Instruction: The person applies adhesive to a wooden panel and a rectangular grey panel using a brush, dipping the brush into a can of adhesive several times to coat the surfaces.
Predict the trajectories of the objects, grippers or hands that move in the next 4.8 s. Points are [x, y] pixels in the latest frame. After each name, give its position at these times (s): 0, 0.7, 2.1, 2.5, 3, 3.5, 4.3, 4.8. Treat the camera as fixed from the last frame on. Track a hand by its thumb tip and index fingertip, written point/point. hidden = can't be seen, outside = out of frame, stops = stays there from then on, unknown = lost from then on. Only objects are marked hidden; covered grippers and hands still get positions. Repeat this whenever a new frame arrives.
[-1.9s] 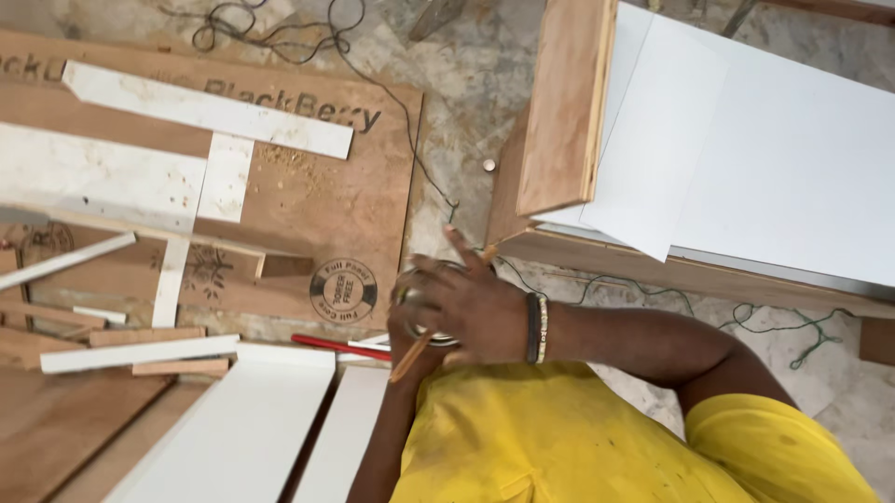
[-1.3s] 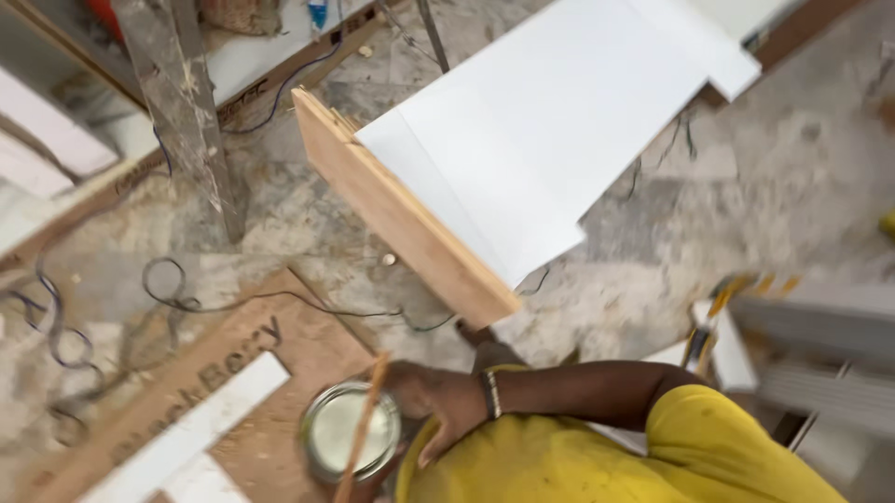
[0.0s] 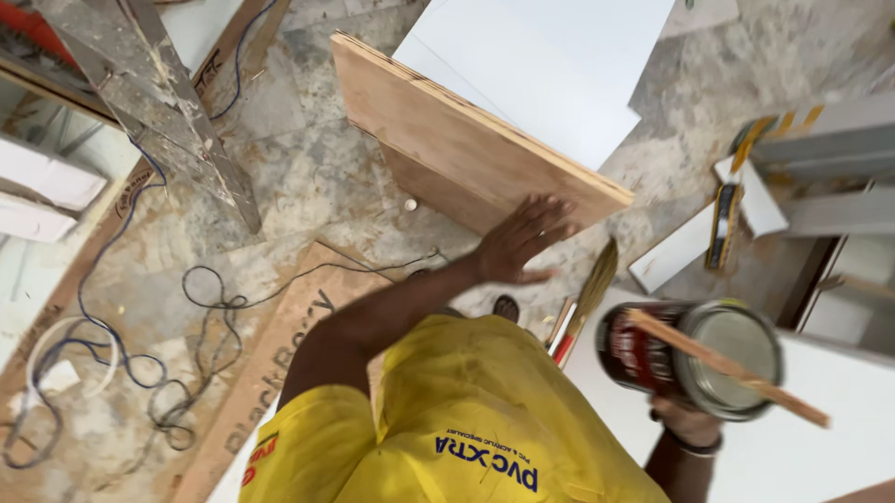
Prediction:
adhesive can: [688, 356] [605, 366] [769, 347] [757, 363] [709, 343] [684, 337] [569, 362] [536, 346]
round metal can lid: [733, 359] [652, 370] [810, 336] [793, 355] [747, 339] [734, 345] [571, 358] [537, 342]
wooden applicator stick: [727, 367] [633, 362] [809, 342] [794, 363] [747, 345] [729, 350] [567, 371] [533, 352]
left hand: [561, 274]/[572, 223] [292, 144]/[256, 138] [623, 300]/[584, 258] [542, 163]/[474, 130] [392, 96]/[325, 69] [593, 305]/[605, 251] [554, 448]/[555, 304] [525, 412]/[528, 292]
right hand: [660, 406]/[695, 334] [580, 400]/[626, 338] [761, 398]/[779, 328] [745, 413]/[772, 346] [693, 391]/[732, 325] [654, 392]/[704, 314] [544, 409]/[549, 341] [531, 414]/[564, 288]

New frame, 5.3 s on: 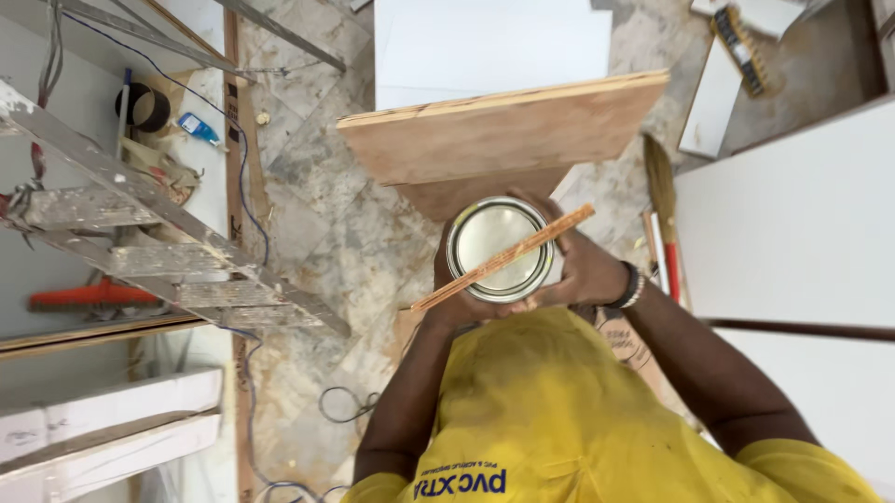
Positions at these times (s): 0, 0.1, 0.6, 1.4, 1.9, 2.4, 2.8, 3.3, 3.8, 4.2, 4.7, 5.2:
adhesive can: [499, 251] [468, 247] [468, 247] [549, 271] [464, 267] [322, 302] [355, 336] [450, 363] [464, 361] [424, 357] [381, 348] [331, 347]
round metal can lid: [499, 247] [468, 243] [469, 243] [553, 266] [470, 262] [323, 296] [356, 331] [453, 358] [466, 355] [424, 352] [381, 343] [333, 342]
wooden applicator stick: [502, 258] [473, 254] [452, 248] [525, 244] [420, 233] [266, 290] [295, 324] [389, 334] [401, 334] [369, 375] [322, 349] [272, 344]
left hand: [513, 307]/[483, 231] [495, 300]/[473, 250] [429, 233]/[438, 212] [568, 309]/[518, 239] [491, 300]/[457, 226] [357, 321]/[306, 273] [399, 357]/[332, 311] [483, 385]/[426, 326] [495, 380]/[436, 326] [467, 373]/[412, 319] [414, 369]/[371, 307] [360, 356]/[330, 299]
right hand: [531, 313]/[524, 196] [521, 291]/[521, 206] [410, 273]/[368, 286] [557, 303]/[554, 209] [460, 304]/[458, 208] [322, 334]/[301, 257] [349, 364]/[330, 292] [445, 393]/[438, 311] [462, 393]/[452, 311] [413, 385]/[393, 329] [358, 354]/[354, 303] [304, 340]/[295, 297]

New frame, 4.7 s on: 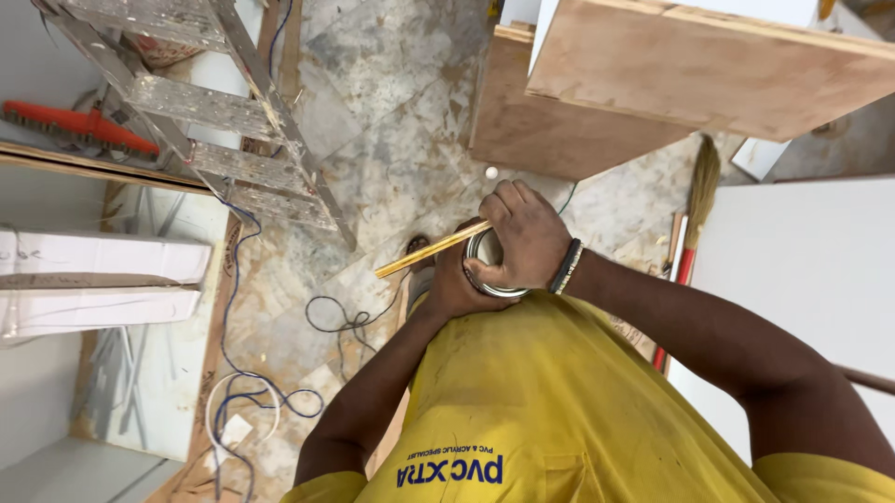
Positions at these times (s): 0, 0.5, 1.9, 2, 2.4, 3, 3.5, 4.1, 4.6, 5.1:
adhesive can: [494, 265] [450, 253] [399, 255] [386, 266] [260, 344] [194, 371] [148, 313] [139, 287] [244, 173] [370, 43]
round metal can lid: [495, 260] [445, 245] [479, 222] [462, 229] [300, 216] hidden hidden hidden hidden hidden
wooden applicator stick: [435, 249] [384, 228] [542, 134] [514, 135] [320, 130] hidden hidden outside [343, 143] [455, 39]
left hand: [515, 296]/[489, 220] [461, 268]/[442, 199] [426, 280]/[342, 248] [415, 292]/[334, 262] [279, 361]/[205, 359] [199, 372]/[135, 398] [140, 308]/[94, 320] [147, 302]/[112, 264] [241, 202]/[218, 131] [372, 61]/outside
right hand: [473, 265]/[485, 209] [418, 234]/[431, 182] [511, 195]/[478, 198] [490, 201]/[462, 206] [319, 195]/[320, 211] [23, 238]/[29, 231] outside outside [321, 177]/[317, 169] [420, 62]/[421, 51]

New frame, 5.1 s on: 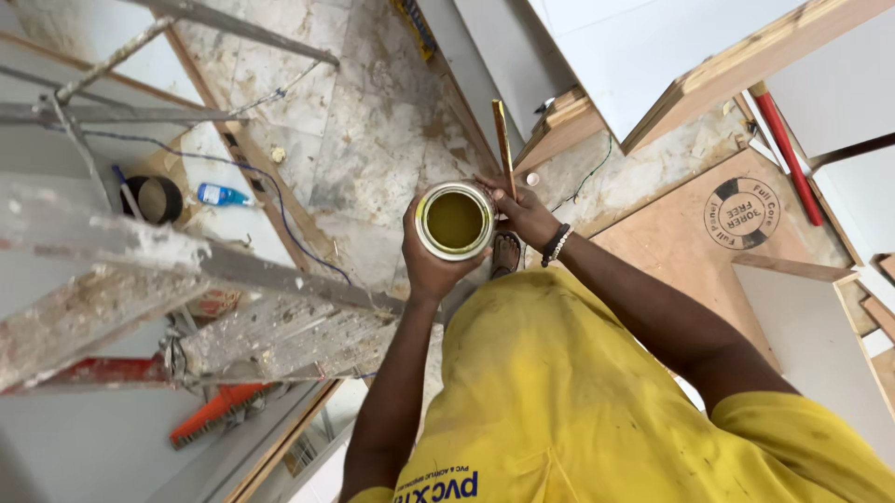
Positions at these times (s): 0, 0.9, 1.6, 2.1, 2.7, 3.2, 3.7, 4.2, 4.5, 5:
adhesive can: [454, 222] [529, 100] [528, 91] stops
wooden applicator stick: [505, 151] [570, 163] [595, 164] [551, 129] outside outside outside outside outside outside
grey and white laminate panel: hidden [583, 9] outside outside outside outside outside outside outside outside
left hand: [488, 247]/[424, 192] [525, 108]/[529, 36] [542, 59]/outside outside outside outside outside outside outside outside
right hand: [494, 195]/[478, 181] [533, 163]/[531, 154] [548, 174]/[539, 160] [522, 117]/[524, 110] outside/[600, 3] outside outside outside outside outside

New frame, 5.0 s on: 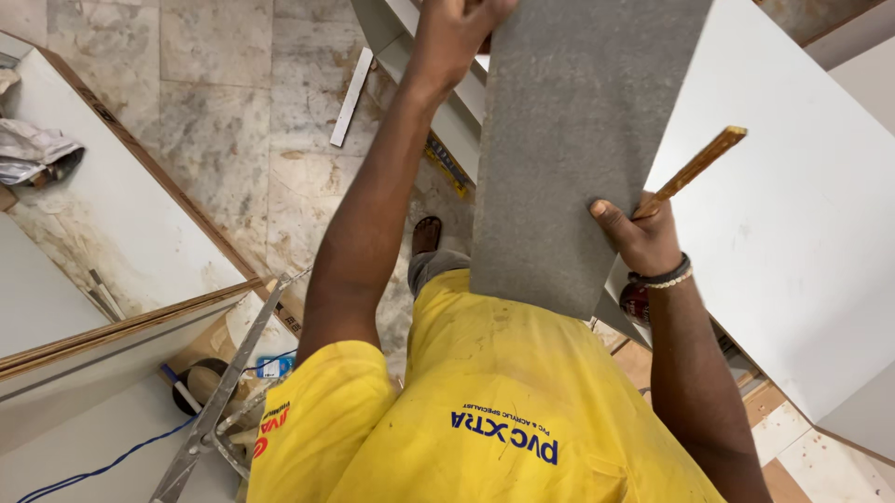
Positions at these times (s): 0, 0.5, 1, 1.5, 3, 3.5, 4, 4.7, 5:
wooden applicator stick: [689, 172] [692, 180] [686, 177] [684, 187] [765, 220] [676, 197] [592, 175] [662, 369] [704, 374]
grey and white laminate panel: [573, 140] [587, 150] [580, 146] [583, 152] [700, 152] [658, 171] [576, 119] [554, 236] [542, 303]
left hand: [512, 9]/[507, 21] [503, 108]/[497, 120] [499, 18]/[489, 60] outside/[510, 21] [528, 140]/[506, 80] [467, 46]/[541, 53] [564, 72]/[528, 10] [552, 192]/[528, 192] [573, 291]/[552, 278]
right hand: [595, 206]/[601, 219] [601, 211]/[612, 235] [595, 215]/[598, 227] [596, 217]/[598, 230] [689, 200]/[678, 225] [681, 195]/[677, 206] [611, 197]/[612, 212] [683, 409]/[656, 407] [719, 416]/[715, 401]

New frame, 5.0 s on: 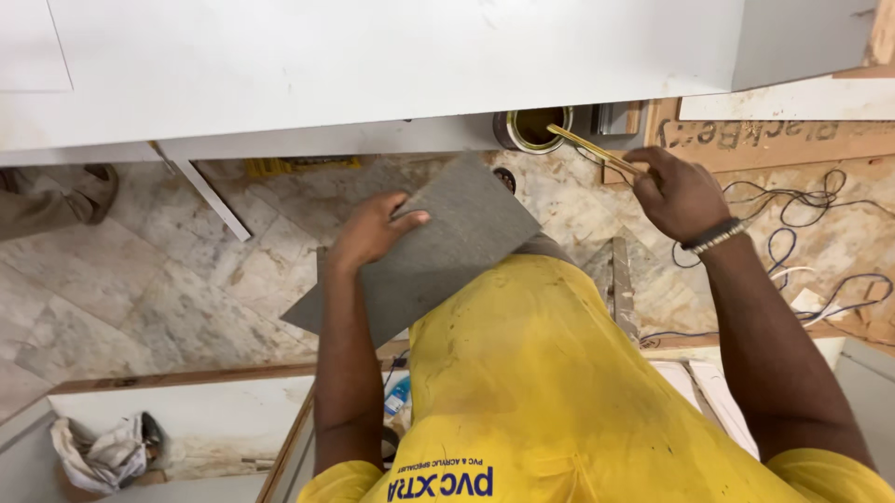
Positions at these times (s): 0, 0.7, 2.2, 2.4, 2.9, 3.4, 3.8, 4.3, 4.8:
wooden applicator stick: [598, 152] [552, 133] [558, 148] [556, 145] [562, 148] [566, 146] [541, 185] [530, 198] [528, 204]
grey and white laminate panel: [417, 251] [371, 255] [452, 250] stops
left hand: [425, 217]/[406, 220] [396, 216]/[377, 203] [461, 199]/[450, 204] [460, 198]/[450, 204] [456, 195]/[447, 200] [467, 193]/[453, 197] [462, 192]/[454, 189] [457, 202]/[449, 205] [454, 201]/[449, 204]
right hand: [639, 178]/[631, 161] [570, 147]/[577, 142] [584, 172]/[563, 180] [586, 170]/[576, 176] [584, 170]/[562, 182] [587, 173]/[570, 186] [574, 206]/[572, 190] [567, 238]/[557, 218] [569, 231]/[565, 222]

